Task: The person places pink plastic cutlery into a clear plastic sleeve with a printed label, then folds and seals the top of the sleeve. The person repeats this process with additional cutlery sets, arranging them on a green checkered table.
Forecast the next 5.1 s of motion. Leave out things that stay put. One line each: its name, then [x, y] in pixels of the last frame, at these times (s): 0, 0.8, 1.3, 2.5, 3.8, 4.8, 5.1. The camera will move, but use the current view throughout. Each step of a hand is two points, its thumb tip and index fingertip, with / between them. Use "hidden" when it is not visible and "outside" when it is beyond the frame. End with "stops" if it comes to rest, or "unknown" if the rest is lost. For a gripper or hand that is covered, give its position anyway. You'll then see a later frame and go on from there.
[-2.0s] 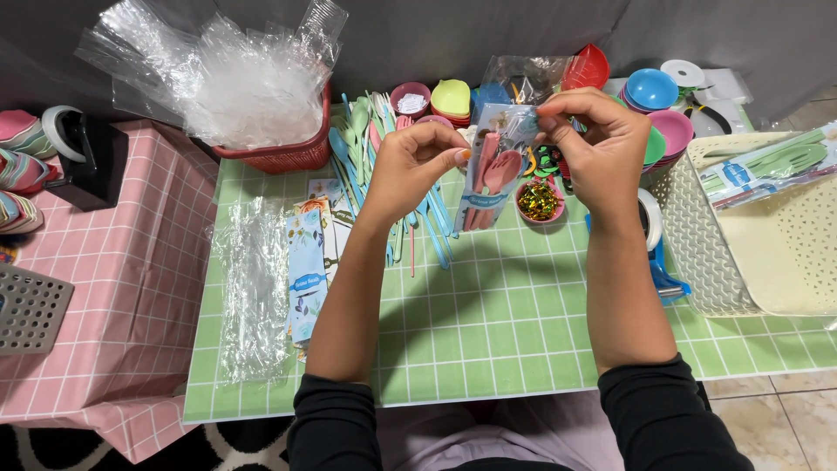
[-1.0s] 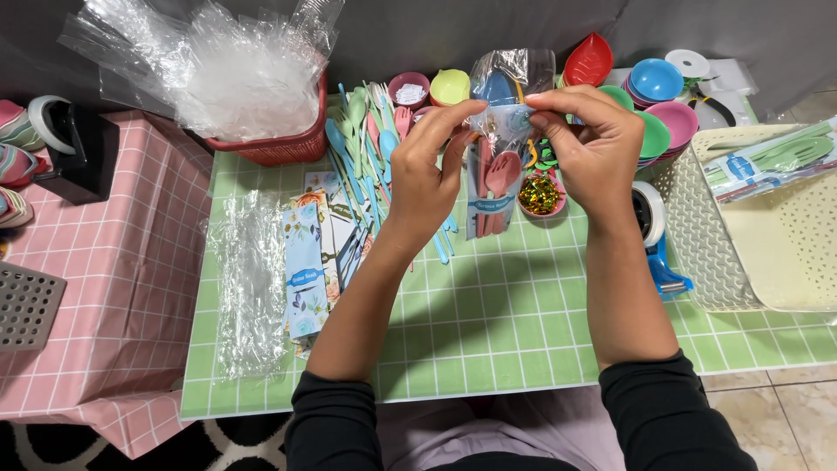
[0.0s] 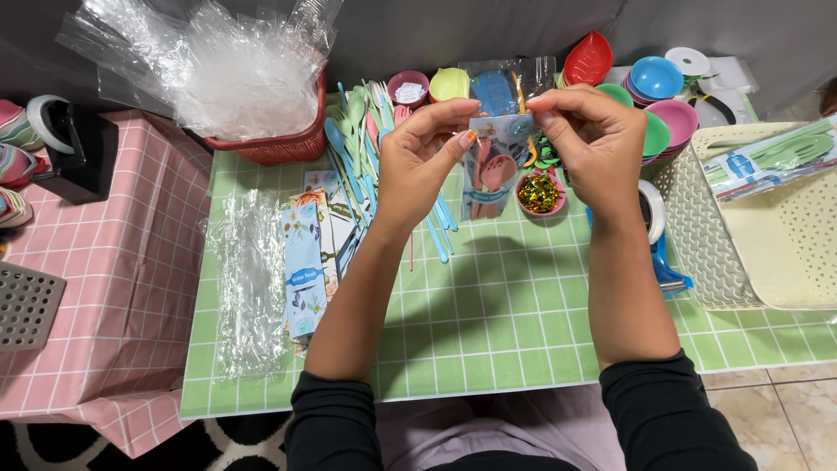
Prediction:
clear sleeve of pink cutlery with printed label: [492, 162] [471, 170] [477, 170] [484, 172] [496, 145] [461, 129] [490, 174]
left hand: [474, 135]/[474, 106] [466, 134]/[451, 85] [468, 138]/[470, 101] [469, 126]/[461, 110] [483, 157]/[467, 116] [450, 129]/[454, 139] [465, 140]/[474, 149]
right hand: [536, 106]/[532, 103] [516, 143]/[520, 118] [521, 131]/[529, 131] [519, 127]/[521, 123] [504, 114]/[509, 118] [469, 149]/[455, 140] [516, 136]/[503, 134]

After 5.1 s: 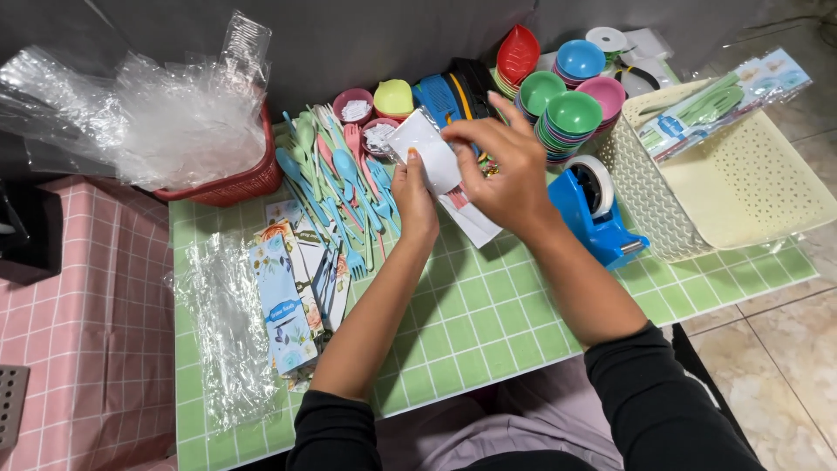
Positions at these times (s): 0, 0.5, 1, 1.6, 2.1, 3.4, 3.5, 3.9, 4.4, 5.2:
clear sleeve of pink cutlery with printed label: [442, 177] [475, 216] [475, 220] [475, 220] [473, 207] [480, 198] [480, 198] [481, 199] [482, 199] [474, 192]
left hand: [413, 148]/[425, 154] [455, 181]/[462, 194] [455, 183]/[463, 190] [455, 184]/[463, 180] [454, 174]/[463, 175] [466, 177]/[474, 166] [467, 177]/[475, 166] [470, 177]/[477, 165] [470, 178]/[479, 166] [457, 173]/[467, 162]
right hand: [455, 137]/[443, 138] [685, 151]/[673, 147] [657, 190]/[683, 184] [704, 167]/[701, 168] [491, 163]/[488, 161] [480, 169]/[477, 172] [479, 168]/[476, 172] [484, 165]/[479, 171] [483, 164]/[477, 175] [474, 177]/[473, 181]

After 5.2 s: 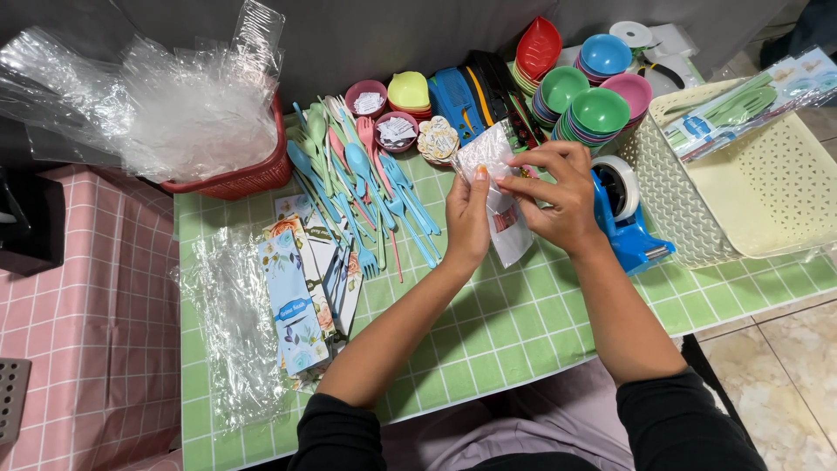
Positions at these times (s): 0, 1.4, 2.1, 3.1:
left hand: [481, 174]/[491, 163] [492, 171]/[496, 170] [464, 163]/[482, 162] [470, 165]/[491, 164]
right hand: [501, 180]/[500, 184] [520, 168]/[510, 164] [510, 181]/[493, 178] [507, 181]/[492, 176]

